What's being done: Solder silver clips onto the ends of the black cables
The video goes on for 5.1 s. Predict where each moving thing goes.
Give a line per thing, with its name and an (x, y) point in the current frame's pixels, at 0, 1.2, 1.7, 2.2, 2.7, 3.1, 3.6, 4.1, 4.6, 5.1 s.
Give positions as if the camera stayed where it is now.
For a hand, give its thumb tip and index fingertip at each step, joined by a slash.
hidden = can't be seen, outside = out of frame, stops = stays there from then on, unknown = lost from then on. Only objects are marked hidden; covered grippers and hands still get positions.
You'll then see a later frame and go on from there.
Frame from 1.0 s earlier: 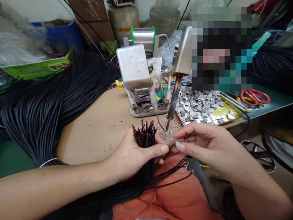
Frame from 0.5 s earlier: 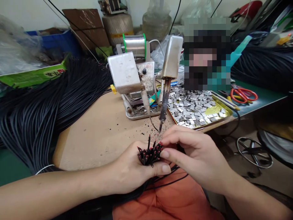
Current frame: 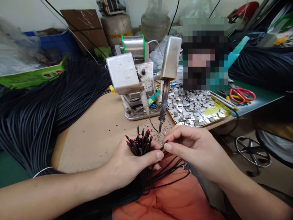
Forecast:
bundle of black cables with red tips: (140, 147) (138, 144) (139, 143) (137, 138) (135, 133) stops
small silver clip: hidden hidden (182, 118) (184, 115) (162, 131) (161, 131) (161, 131) (161, 131) (160, 134) (160, 134)
left hand: (167, 153)/(163, 153) (162, 148)/(161, 142) (162, 148)/(161, 142) (159, 141)/(157, 136) (155, 138)/(154, 133) (155, 138)/(155, 133) (155, 137)/(155, 133) (155, 138)/(155, 134) (159, 140)/(157, 136) (158, 140)/(156, 135)
right hand: (164, 146)/(165, 148) (187, 115)/(186, 117) (188, 118)/(184, 121) (186, 114)/(185, 111) (162, 130)/(168, 127) (161, 133)/(166, 129) (161, 133)/(165, 129) (161, 133)/(165, 130) (160, 136)/(165, 132) (160, 137)/(166, 133)

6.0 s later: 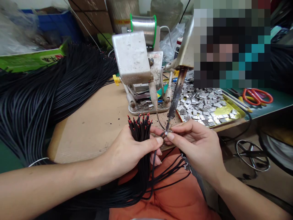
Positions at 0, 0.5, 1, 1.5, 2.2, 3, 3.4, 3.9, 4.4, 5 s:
bundle of black cables with red tips: (141, 132) (141, 132) (141, 133) (144, 140) (147, 150) (146, 146) (146, 143) (138, 132) (138, 130) (138, 129)
left hand: (169, 139)/(163, 135) (170, 139)/(164, 134) (172, 140)/(164, 135) (174, 146)/(170, 147) (178, 155)/(173, 162) (177, 154)/(168, 155) (174, 153)/(170, 145) (165, 140)/(165, 135) (162, 136)/(161, 133) (163, 136)/(162, 133)
right hand: (166, 135)/(173, 133) (169, 134)/(174, 132) (168, 135)/(174, 133) (187, 147)/(187, 148) (171, 148)/(172, 152) (189, 120)/(188, 121) (188, 112)/(185, 114) (171, 130)/(175, 127) (168, 132)/(172, 126) (170, 130)/(173, 126)

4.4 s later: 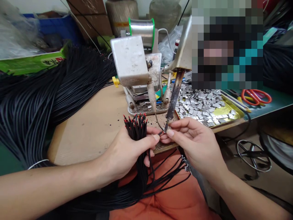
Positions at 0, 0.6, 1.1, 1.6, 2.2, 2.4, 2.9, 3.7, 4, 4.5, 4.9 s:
bundle of black cables with red tips: (137, 131) (137, 130) (138, 131) (139, 131) (139, 132) (139, 132) (139, 132) (142, 137) (146, 143) (153, 156) (146, 146)
small silver clip: (167, 130) (168, 129) (167, 132) (166, 133) (166, 133) (166, 134) (167, 133) (169, 140) hidden hidden hidden
left hand: (161, 137)/(160, 134) (162, 137)/(161, 134) (164, 139)/(163, 136) (166, 139)/(162, 135) (167, 140)/(163, 135) (167, 140)/(163, 135) (168, 140)/(164, 135) (174, 147)/(168, 142) (177, 153)/(172, 153) (179, 169)/(173, 179) (175, 154)/(170, 152)
right hand: (167, 132)/(171, 127) (169, 131)/(172, 127) (167, 133)/(173, 130) (167, 135)/(172, 133) (167, 135)/(172, 133) (166, 135)/(172, 133) (166, 134)/(172, 132) (169, 140)/(174, 140) (179, 151)/(177, 153) (164, 158)/(167, 155) (169, 147)/(170, 146)

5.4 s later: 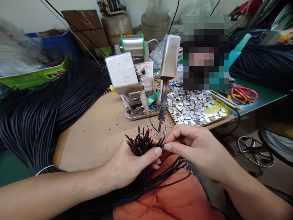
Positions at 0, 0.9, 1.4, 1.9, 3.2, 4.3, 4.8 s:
bundle of black cables with red tips: (140, 147) (140, 149) (138, 145) (136, 139) (135, 134) stops
small silver clip: hidden hidden hidden (190, 116) (160, 131) stops
left hand: (165, 149)/(161, 150) (165, 154)/(158, 153) (163, 149)/(155, 148) (159, 144)/(158, 140) (156, 137)/(155, 134) stops
right hand: (165, 145)/(167, 148) (163, 152)/(168, 153) (189, 122)/(186, 122) (194, 113)/(189, 116) (160, 133)/(166, 129) (159, 134)/(165, 129) (158, 134)/(167, 131)

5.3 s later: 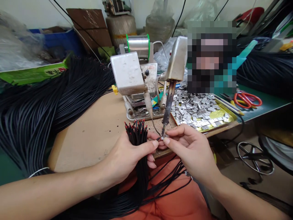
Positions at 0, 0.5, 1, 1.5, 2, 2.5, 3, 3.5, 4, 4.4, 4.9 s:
bundle of black cables with red tips: (138, 136) (138, 137) (138, 137) (137, 138) (138, 146) (136, 149) (140, 150) (140, 150) (147, 159) (150, 161) (143, 151)
small silver clip: (164, 137) (164, 138) (164, 138) (165, 138) (174, 146) (175, 145) (174, 145) (172, 145) hidden hidden hidden
left hand: (161, 142)/(157, 138) (161, 143)/(157, 138) (161, 143)/(157, 139) (160, 143)/(158, 140) (165, 147)/(164, 145) (163, 149)/(164, 147) (168, 155)/(167, 151) (168, 156)/(167, 154) (175, 166)/(174, 170) (173, 168)/(167, 176) (169, 156)/(165, 156)
right hand: (162, 140)/(171, 136) (162, 141)/(171, 138) (163, 140)/(170, 137) (164, 142)/(173, 139) (173, 152)/(180, 144) (175, 146)/(180, 141) (174, 148)/(178, 142) (173, 150)/(175, 142) unknown

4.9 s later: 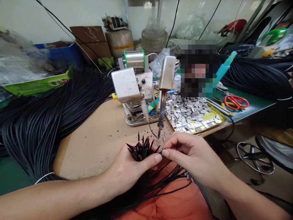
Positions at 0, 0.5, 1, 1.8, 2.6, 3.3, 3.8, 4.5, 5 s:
bundle of black cables with red tips: (141, 152) (141, 153) (139, 153) (138, 148) (137, 142) (137, 141) stops
left hand: (164, 155)/(161, 156) (162, 152)/(158, 160) (163, 156)/(159, 161) (159, 149)/(158, 146) (157, 146)/(158, 141) (157, 145)/(157, 141) (157, 145)/(157, 141) (157, 144)/(155, 140) (156, 144)/(154, 140)
right hand: (163, 149)/(164, 153) (167, 151)/(165, 156) (163, 153)/(163, 155) (188, 122)/(186, 125) (161, 138)/(166, 134) stops

